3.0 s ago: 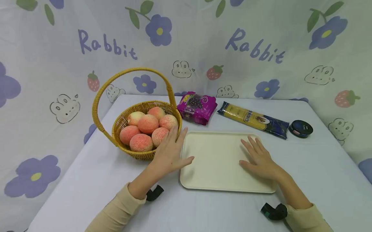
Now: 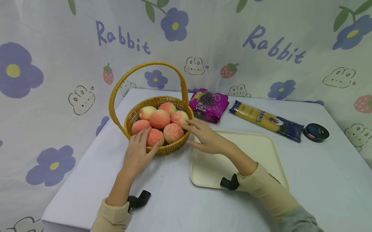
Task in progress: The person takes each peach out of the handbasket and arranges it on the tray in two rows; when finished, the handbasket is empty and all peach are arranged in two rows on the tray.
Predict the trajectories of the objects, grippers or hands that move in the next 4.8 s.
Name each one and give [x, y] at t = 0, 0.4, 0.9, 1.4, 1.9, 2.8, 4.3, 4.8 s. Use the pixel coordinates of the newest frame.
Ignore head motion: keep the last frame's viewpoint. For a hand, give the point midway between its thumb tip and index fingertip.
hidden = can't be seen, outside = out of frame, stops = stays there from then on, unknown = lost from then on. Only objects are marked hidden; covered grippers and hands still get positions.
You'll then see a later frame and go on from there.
pink and yellow peach: [173, 133] [173, 133] [170, 135] [171, 135] [171, 130] [172, 126] [185, 121] [195, 121]
right hand: [181, 135] [168, 136] [162, 137] [161, 139] [161, 131] [162, 128] [175, 123] [186, 125]

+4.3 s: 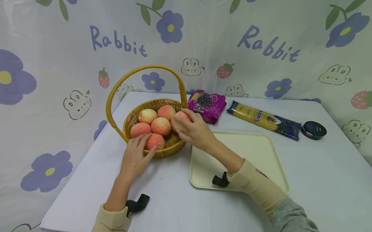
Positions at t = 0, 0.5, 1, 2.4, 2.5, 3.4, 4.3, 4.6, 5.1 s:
pink and yellow peach: [182, 122] [192, 122] [206, 123] [252, 136] [252, 137] stops
right hand: [172, 125] [183, 126] [199, 127] [245, 139] [246, 140] [247, 140] [236, 135] [226, 134] [201, 134]

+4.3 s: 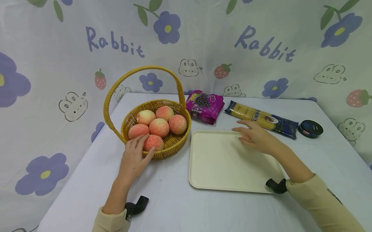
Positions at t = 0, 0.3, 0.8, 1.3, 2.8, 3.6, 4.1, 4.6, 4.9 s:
pink and yellow peach: [178, 124] [178, 124] [178, 124] [178, 124] hidden [177, 120] [177, 118] [176, 115] [177, 114]
right hand: [235, 135] [225, 134] [200, 134] [180, 133] [167, 128] [167, 124] [164, 124] [161, 121] [162, 119]

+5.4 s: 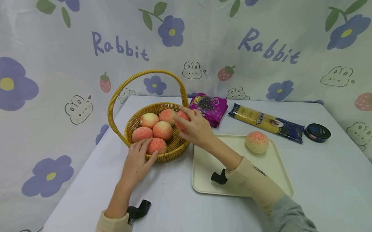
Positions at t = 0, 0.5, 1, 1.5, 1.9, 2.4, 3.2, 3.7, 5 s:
pink and yellow peach: [184, 121] [190, 123] [204, 126] [219, 131] [228, 136] [232, 138] stops
right hand: [173, 124] [180, 128] [195, 132] [210, 135] [220, 140] [223, 141] [221, 139] [209, 134] [155, 147]

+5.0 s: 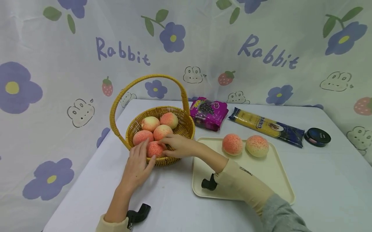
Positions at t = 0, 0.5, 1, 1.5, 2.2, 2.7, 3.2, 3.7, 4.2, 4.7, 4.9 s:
pink and yellow peach: [156, 150] [155, 150] [155, 149] [155, 149] [161, 145] [165, 142] [170, 139] [175, 135] [182, 131] [193, 128] [198, 128]
right hand: [156, 150] [147, 150] [144, 149] [144, 150] [151, 146] [155, 142] [160, 137] [167, 132] [175, 126] [185, 123] [191, 122]

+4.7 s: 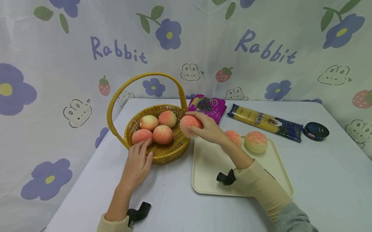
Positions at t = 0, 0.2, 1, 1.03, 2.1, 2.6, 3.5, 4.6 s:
pink and yellow peach: [191, 126] [196, 126] [205, 132] [205, 132] [208, 137] stops
right hand: [183, 121] [188, 120] [195, 130] [195, 130] [199, 136] [198, 135] [197, 132] [172, 132]

